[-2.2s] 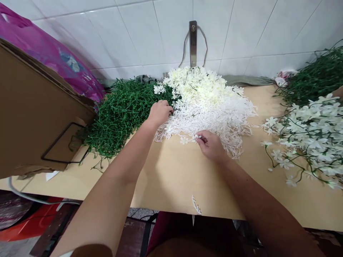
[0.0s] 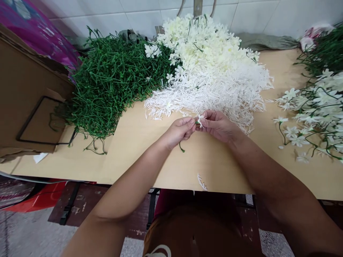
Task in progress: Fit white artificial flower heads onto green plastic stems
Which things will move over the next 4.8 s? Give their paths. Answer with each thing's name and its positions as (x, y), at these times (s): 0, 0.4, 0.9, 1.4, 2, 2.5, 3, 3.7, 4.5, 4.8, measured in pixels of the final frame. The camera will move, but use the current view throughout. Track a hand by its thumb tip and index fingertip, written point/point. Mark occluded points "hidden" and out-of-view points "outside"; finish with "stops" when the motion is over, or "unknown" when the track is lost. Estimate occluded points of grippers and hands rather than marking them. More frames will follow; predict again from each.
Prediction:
white flower head: (201, 120) (199, 120) (197, 123) (197, 126) (198, 118) (197, 118) (198, 119) (201, 128) (199, 140) (199, 140)
green plastic stem: (183, 138) (183, 139) (182, 140) (183, 142) (186, 139) (186, 140) (177, 144) (179, 146) (182, 134) (182, 134)
left hand: (200, 119)/(192, 130) (199, 116)/(191, 128) (201, 119)/(193, 128) (201, 122)/(195, 131) (199, 116)/(194, 128) (199, 119)/(196, 128) (200, 118)/(192, 130) (204, 126)/(196, 137) (165, 101)/(168, 101) (163, 99)/(165, 97)
right hand: (201, 122)/(204, 122) (198, 122)/(201, 121) (195, 125)/(200, 124) (193, 129)/(200, 127) (200, 116)/(201, 122) (198, 120)/(199, 121) (197, 122)/(198, 123) (199, 132)/(202, 129) (184, 103)/(182, 99) (191, 95)/(188, 95)

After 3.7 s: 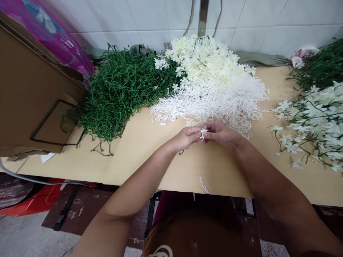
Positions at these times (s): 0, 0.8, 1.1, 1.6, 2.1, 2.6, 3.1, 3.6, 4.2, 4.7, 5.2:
white flower head: (204, 133) (202, 145) stops
green plastic stem: (183, 150) (184, 139) stops
white flower head: hidden hidden (168, 106) (171, 107) (181, 111) (185, 114) (192, 116) (189, 116) (187, 116) (189, 117) (190, 121)
left hand: (207, 132)/(199, 141) (171, 108)/(173, 108) (169, 106)/(170, 104) (172, 109)/(175, 106) (181, 111)/(180, 113) (185, 114)/(184, 115) (194, 117)/(192, 117) (189, 114)/(185, 116) (188, 113)/(181, 115) (193, 116)/(184, 117) (194, 116)/(187, 121)
right hand: (203, 137)/(205, 135) (188, 110)/(186, 107) (194, 103)/(192, 103) (207, 104)/(204, 104) (208, 105)/(209, 107) (203, 105)/(209, 106) (192, 118)/(195, 117) (193, 120)/(194, 120) (191, 123)/(194, 123) (185, 123)/(193, 124) (191, 119)/(196, 125)

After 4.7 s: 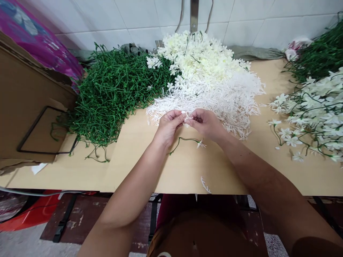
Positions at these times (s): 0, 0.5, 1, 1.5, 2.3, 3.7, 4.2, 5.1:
white flower head: (186, 116) (188, 120) (184, 131) (183, 112) (187, 117) (190, 118) stops
left hand: (190, 115)/(181, 116) (191, 115)/(184, 121) (168, 99)/(163, 114) (187, 110)/(182, 120) (189, 113)/(185, 121) (189, 119)/(187, 124) (189, 119)/(188, 124) (191, 117)/(189, 117)
right hand: (182, 123)/(191, 123) (189, 118)/(194, 124) (185, 121)/(191, 128) (183, 119)/(185, 115) (185, 118)/(190, 117) (192, 116)/(196, 117) (192, 115)/(197, 116) (190, 114)/(195, 113)

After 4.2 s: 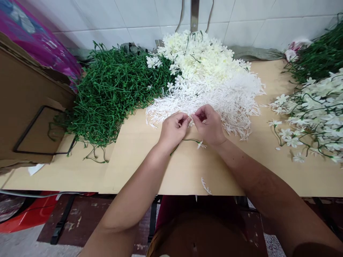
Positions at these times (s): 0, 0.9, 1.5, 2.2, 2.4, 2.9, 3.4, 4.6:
white flower head: (202, 145) (202, 145) (202, 145) (202, 145) (204, 132) (187, 150) (178, 154) (169, 155)
green plastic stem: (187, 140) (187, 140) (187, 140) (190, 137) (188, 132) (186, 135) (182, 137) (177, 142)
white flower head: (190, 119) (191, 118) (187, 120) (189, 125) (191, 123) (196, 119) (193, 123) (189, 125)
left hand: (190, 119)/(189, 124) (191, 117)/(190, 117) (189, 117)/(185, 119) (180, 147)/(180, 148) (183, 131)/(179, 134) (193, 120)/(191, 127) (191, 125)/(190, 132) (195, 124)/(189, 130)
right hand: (192, 115)/(197, 116) (190, 114)/(196, 113) (184, 121)/(188, 118) (187, 127)/(191, 124) (193, 123)/(194, 122) (198, 119)/(198, 119) (193, 123)/(195, 125) (186, 128)/(193, 124)

